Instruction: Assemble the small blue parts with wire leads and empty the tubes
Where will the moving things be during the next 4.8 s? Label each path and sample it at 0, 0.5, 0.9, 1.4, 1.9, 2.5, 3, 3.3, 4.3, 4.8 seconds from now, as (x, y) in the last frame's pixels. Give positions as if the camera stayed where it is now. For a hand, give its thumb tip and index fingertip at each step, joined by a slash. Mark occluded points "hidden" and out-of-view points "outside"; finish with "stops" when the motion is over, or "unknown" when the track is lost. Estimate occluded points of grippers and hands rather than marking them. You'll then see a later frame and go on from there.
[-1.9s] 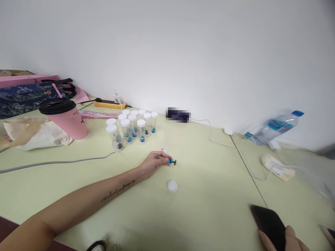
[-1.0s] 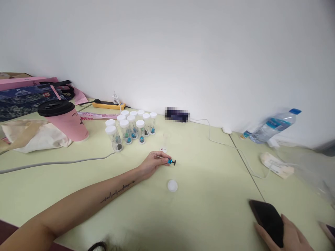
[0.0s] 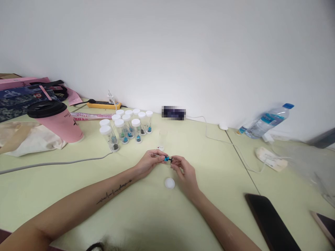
right hand: (174, 165)/(171, 159) (175, 162)/(172, 158) (175, 161)/(172, 160) (182, 150)/(172, 153) (186, 148)/(176, 152) (185, 151)/(174, 153) (184, 151)/(173, 154) stops

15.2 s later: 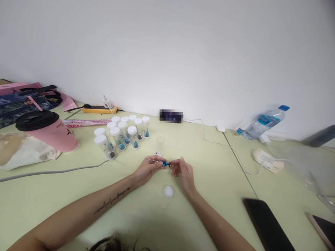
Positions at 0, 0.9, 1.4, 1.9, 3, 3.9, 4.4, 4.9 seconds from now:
right hand: (181, 158)/(170, 164) (169, 164)/(169, 165) (179, 159)/(169, 164) stops

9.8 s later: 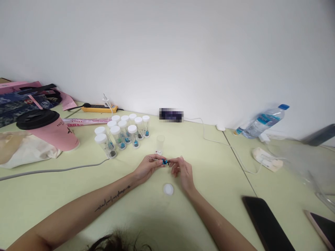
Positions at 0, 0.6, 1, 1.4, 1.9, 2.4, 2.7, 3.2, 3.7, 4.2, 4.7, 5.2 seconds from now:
right hand: (181, 157)/(169, 162) (181, 157)/(169, 162) (180, 157)/(169, 162) (181, 157)/(169, 161) (176, 158)/(169, 161) (172, 161)/(169, 163) (174, 159)/(169, 165) (177, 157)/(171, 166) (178, 156)/(169, 159) (178, 157)/(169, 164) (178, 157)/(169, 160) (167, 162)/(168, 164)

